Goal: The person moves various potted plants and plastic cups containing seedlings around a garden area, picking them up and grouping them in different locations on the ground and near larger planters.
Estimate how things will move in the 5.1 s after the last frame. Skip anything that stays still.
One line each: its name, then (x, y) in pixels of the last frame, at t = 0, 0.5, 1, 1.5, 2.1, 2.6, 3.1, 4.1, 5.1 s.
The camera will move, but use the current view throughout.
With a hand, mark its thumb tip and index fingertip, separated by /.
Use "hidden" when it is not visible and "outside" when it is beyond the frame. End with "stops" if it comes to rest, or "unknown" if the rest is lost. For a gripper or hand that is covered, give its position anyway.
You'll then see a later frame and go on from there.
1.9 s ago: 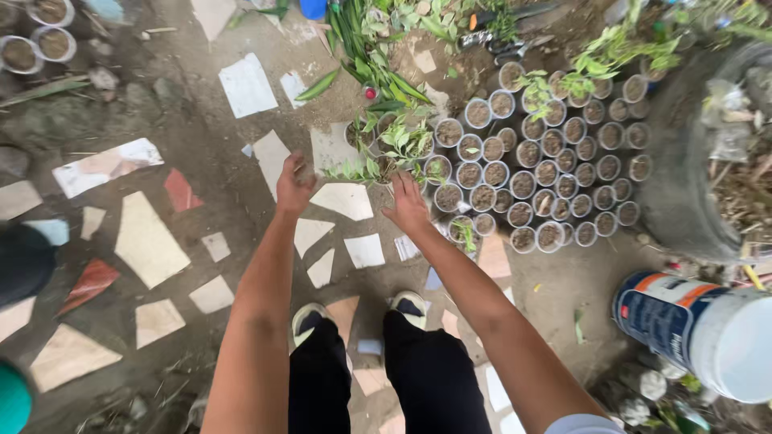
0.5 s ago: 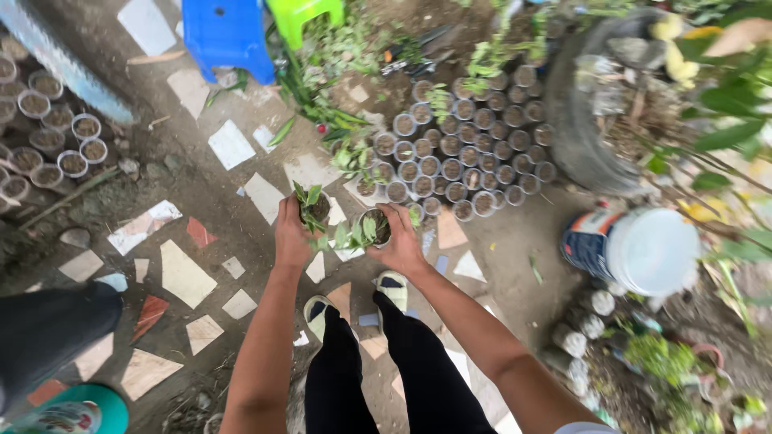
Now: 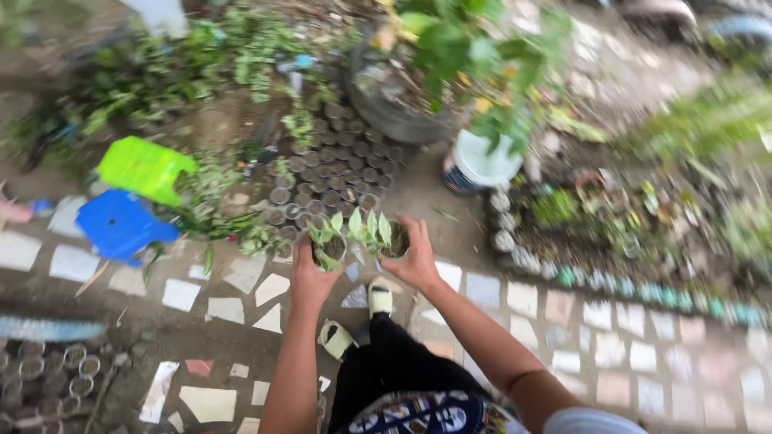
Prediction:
clear cup with green leafy cutting: (328, 247) (544, 207) (642, 127) (679, 17) outside outside outside outside outside
clear cup with tall pale-leaved cutting: (393, 239) (593, 234) (684, 148) (726, 33) outside outside outside outside outside
left hand: (344, 266)/(313, 232) (536, 226)/(531, 188) (630, 146)/(629, 110) (661, 41)/outside outside outside outside outside outside
right hand: (382, 257)/(399, 215) (570, 242)/(618, 214) (660, 155)/(706, 128) (703, 42)/(748, 13) outside outside outside outside outside

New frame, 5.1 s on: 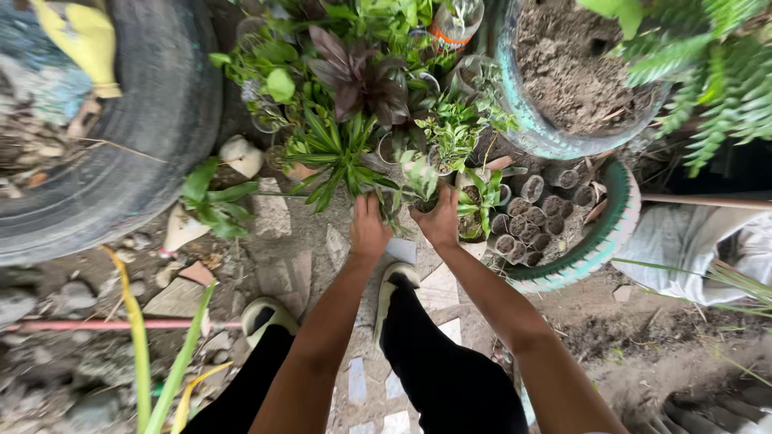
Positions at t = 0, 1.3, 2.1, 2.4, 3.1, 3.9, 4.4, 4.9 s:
clear cup with green leafy cutting: (386, 205) (409, 178) hidden hidden hidden hidden hidden hidden
left hand: (392, 220)/(375, 192) (304, 121)/(314, 107) (262, 43)/(255, 47) (265, 48)/(254, 49) (250, 28)/(236, 26) (256, 19)/(256, 17) (265, 84)/(262, 84) (271, 87)/(261, 76)
right hand: (411, 208)/(439, 179) (430, 197)/(431, 155) (295, 52)/(277, 26) (319, 55)/(308, 22) (307, 61)/(296, 38) (299, 55)/(287, 31) (316, 77)/(303, 73) (305, 70)/(307, 62)

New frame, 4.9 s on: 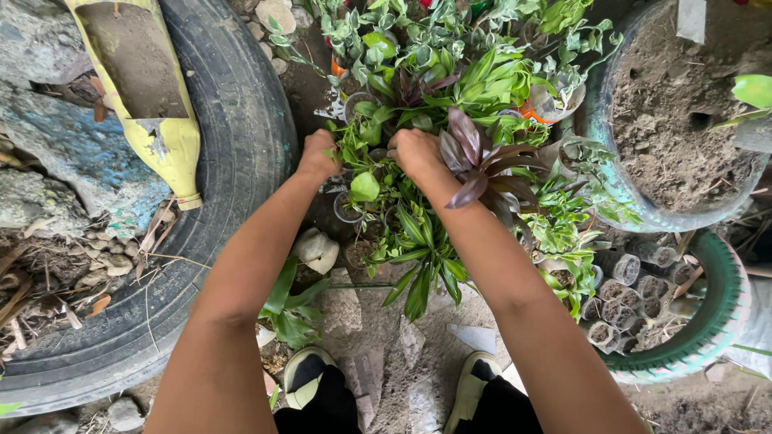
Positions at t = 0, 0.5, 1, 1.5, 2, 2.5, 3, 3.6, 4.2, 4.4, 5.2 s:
potted plant with round green leaf: (359, 159) (367, 143) (366, 147) stops
clear cup with dark soil and sprout: (350, 206) (350, 206) (350, 206) (344, 186) (352, 180) stops
small cup with tiny variegated seedling: (374, 224) (374, 224) (374, 224) (374, 224) (374, 224) (374, 224) (374, 224) (374, 224) (374, 224) (374, 224) (348, 211)
left hand: (342, 166)/(331, 154) (337, 137)/(346, 140) (348, 161)/(338, 154) (322, 202)/(323, 182) (336, 195)/(330, 185) (373, 200)/(357, 194) (370, 187)/(364, 183) (339, 184)/(320, 164) (343, 185)/(335, 160) (339, 183)/(333, 165) (337, 211)/(335, 204)
right hand: (389, 154)/(390, 145) (406, 145)/(404, 138) (411, 140)/(400, 131) (406, 175)/(399, 171) (412, 172)/(406, 166) (413, 177)/(409, 171) (407, 185)/(402, 177) (382, 206)/(375, 178) (385, 200)/(393, 177) (389, 193)/(385, 174) (368, 275)/(362, 268)

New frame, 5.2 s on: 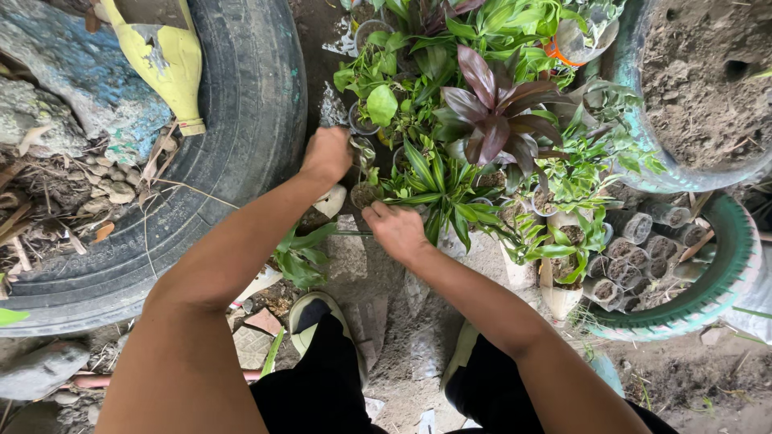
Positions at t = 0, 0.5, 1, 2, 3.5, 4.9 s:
small cup of brown soil: (365, 195) (377, 173) (386, 148) (382, 145) (382, 145) hidden
left hand: (348, 155)/(346, 148) (338, 143)/(339, 131) (337, 148)/(339, 132) (396, 222)/(378, 185) (373, 205)/(368, 183) unknown
right hand: (378, 220)/(372, 213) (378, 198)/(380, 195) (392, 175)/(390, 166) (440, 232)/(417, 213) (475, 226)/(468, 191) unknown

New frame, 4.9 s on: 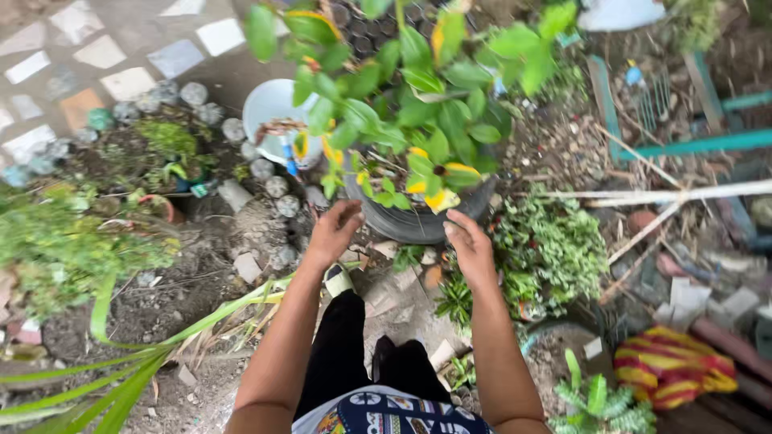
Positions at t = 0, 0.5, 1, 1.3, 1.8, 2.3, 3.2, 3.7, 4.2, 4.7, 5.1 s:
left hand: (361, 216)/(358, 201) (152, 117)/(158, 106) (29, 57)/(43, 48) outside outside outside outside outside outside outside outside
right hand: (449, 230)/(450, 212) (329, 104)/(329, 77) (210, 14)/outside outside outside outside outside outside outside outside outside

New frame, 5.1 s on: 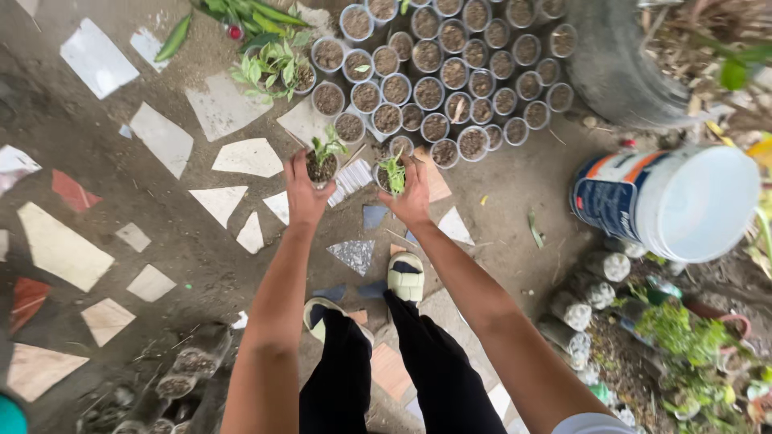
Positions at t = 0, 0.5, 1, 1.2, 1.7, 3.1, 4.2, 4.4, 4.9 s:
clear cup with slender seedling: (321, 166) outside hidden hidden hidden outside outside outside outside
clear cup with bushy light-green seedling: (391, 176) (642, 340) outside outside outside outside outside outside outside
left hand: (331, 182)/(305, 149) (489, 335)/(467, 264) unknown
right hand: (382, 192)/(403, 156) (568, 331)/(694, 284) outside outside outside outside outside outside outside

